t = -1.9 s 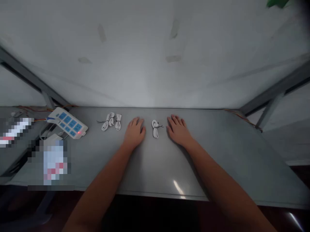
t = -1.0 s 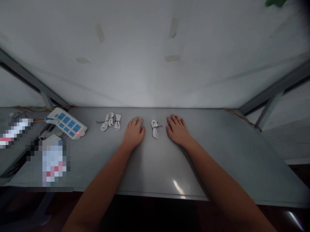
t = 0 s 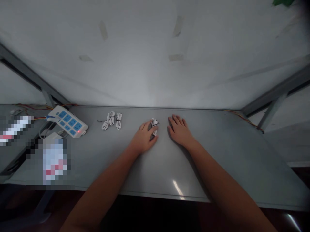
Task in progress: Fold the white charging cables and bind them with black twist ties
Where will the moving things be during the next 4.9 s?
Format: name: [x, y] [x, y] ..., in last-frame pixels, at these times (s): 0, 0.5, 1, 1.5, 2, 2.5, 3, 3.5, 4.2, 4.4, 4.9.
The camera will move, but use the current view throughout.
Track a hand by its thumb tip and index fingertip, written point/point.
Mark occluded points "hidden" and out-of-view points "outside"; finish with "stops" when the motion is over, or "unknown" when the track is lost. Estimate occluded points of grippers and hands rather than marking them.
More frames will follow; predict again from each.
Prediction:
white charging cable: [155, 126] [111, 110] [99, 119] stops
white charging cable: [119, 121] [119, 121] [120, 118] [149, 130] [159, 134] [160, 135] [159, 132] [159, 133] [160, 133] [160, 133] [161, 135]
black twist tie: [156, 125] [131, 122] [99, 117] stops
black twist tie: [119, 121] [128, 123] [138, 125] [148, 128] [157, 132] [157, 134] [156, 131] [156, 132] [156, 132] [157, 132] [158, 135]
left hand: [157, 136]/[159, 128] [115, 115]/[114, 110] [121, 120]/[119, 119] [147, 128]/[147, 128] [154, 136]/[157, 132] [153, 136]/[155, 132] [153, 130]/[157, 134] [152, 132]/[157, 130] [153, 133]/[154, 132] [154, 134]/[157, 134] [154, 139]/[158, 138]
right hand: [169, 126]/[170, 118] [169, 126]/[169, 118] [169, 126]/[169, 118] [161, 127]/[159, 127] [157, 129]/[157, 135] [158, 129]/[156, 135] [157, 128]/[157, 133] [157, 129]/[157, 134] [158, 128]/[158, 134] [158, 128]/[157, 134] [157, 130]/[158, 136]

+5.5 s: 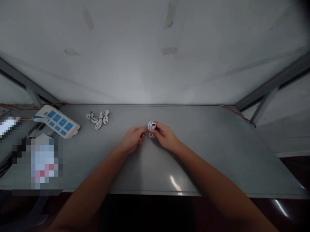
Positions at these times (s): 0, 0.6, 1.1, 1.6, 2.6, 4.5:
white charging cable: [152, 129] [158, 128] [157, 129] [158, 127] [157, 129] hidden
black twist tie: [148, 131] [153, 129] [152, 129] [153, 129] [153, 128] [140, 126]
left hand: [147, 129]/[144, 134] [152, 131]/[151, 134] [148, 131]/[152, 128] [152, 135]/[154, 135] [149, 134]/[153, 134] [138, 122]/[133, 118]
right hand: [150, 130]/[150, 132] [156, 122]/[152, 125] [154, 124]/[152, 128] [157, 121]/[155, 124] [155, 124]/[154, 127] unknown

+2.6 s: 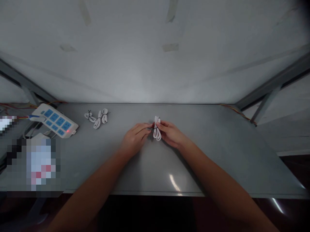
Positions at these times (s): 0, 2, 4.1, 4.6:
white charging cable: [157, 128] hidden [190, 115] [190, 115]
black twist tie: [153, 128] [139, 125] [187, 132] [195, 135]
left hand: [149, 133]/[153, 133] [138, 121]/[133, 117] [111, 114]/[109, 114] [95, 117]/[93, 115]

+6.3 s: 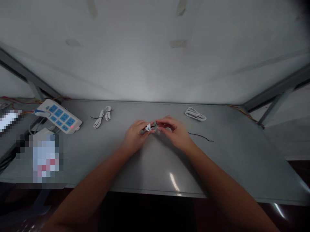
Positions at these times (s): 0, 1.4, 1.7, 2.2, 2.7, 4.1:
white charging cable: [148, 128] [150, 129] [153, 138] [150, 132] [153, 136] [145, 123]
black twist tie: [154, 126] [156, 128] [158, 133] [156, 130] [158, 132] [198, 143]
left hand: [155, 131]/[154, 124] [154, 130]/[154, 122] [158, 138]/[160, 132] [153, 129]/[153, 123] [156, 132]/[159, 127] [144, 120]/[139, 116]
right hand: [157, 128]/[155, 123] [158, 127]/[158, 129] [159, 129]/[158, 133] [160, 131]/[159, 134] [162, 125]/[161, 127] [187, 123]/[190, 128]

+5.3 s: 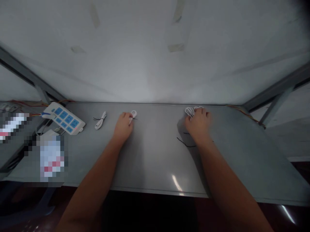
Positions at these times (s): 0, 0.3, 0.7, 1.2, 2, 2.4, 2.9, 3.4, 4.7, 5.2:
white charging cable: [132, 117] [150, 125] [147, 120] [150, 119] [149, 119] [150, 120] [150, 120] [151, 119] [152, 114] [156, 120]
black twist tie: [134, 118] [152, 126] [152, 118] [153, 119] [150, 118] [151, 118] [151, 120] [152, 118] hidden [156, 123]
left hand: [133, 122]/[135, 118] [151, 128]/[153, 126] [151, 122]/[152, 119] [152, 118]/[151, 116] [152, 118]/[154, 116] [153, 119]/[154, 115] [153, 120]/[152, 115] [153, 120]/[150, 113] [151, 119]/[152, 112] [160, 128]/[161, 122]
right hand: [188, 116]/[190, 113] [164, 121]/[163, 123] [153, 120]/[153, 121] [153, 121]/[154, 122] [153, 121]/[153, 122] [154, 121]/[154, 121] [154, 122]/[154, 122] [154, 121]/[154, 123] [160, 122]/[158, 123] [160, 122]/[159, 123]

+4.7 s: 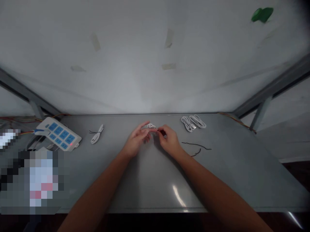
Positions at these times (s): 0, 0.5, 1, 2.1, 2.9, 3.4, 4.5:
white charging cable: [151, 127] [154, 132] [152, 136] [155, 135] [182, 123] stops
white charging cable: [97, 134] [97, 134] [97, 134] [97, 134] [122, 131] [141, 129] [149, 135]
black twist tie: hidden [156, 136] hidden [189, 146] stops
black twist tie: [94, 132] [94, 132] [94, 132] [94, 132] [124, 130] [146, 128] [152, 135]
left hand: [149, 131]/[150, 122] [159, 140]/[159, 132] [154, 137]/[154, 137] [150, 139]/[154, 137] [107, 131]/[104, 126] [141, 127]/[139, 120] [151, 131]/[150, 124]
right hand: [158, 132]/[156, 133] [158, 132]/[157, 133] [158, 135]/[156, 136] [157, 137]/[155, 134] [184, 128]/[187, 130] [184, 124]/[185, 127] [154, 137]/[153, 135]

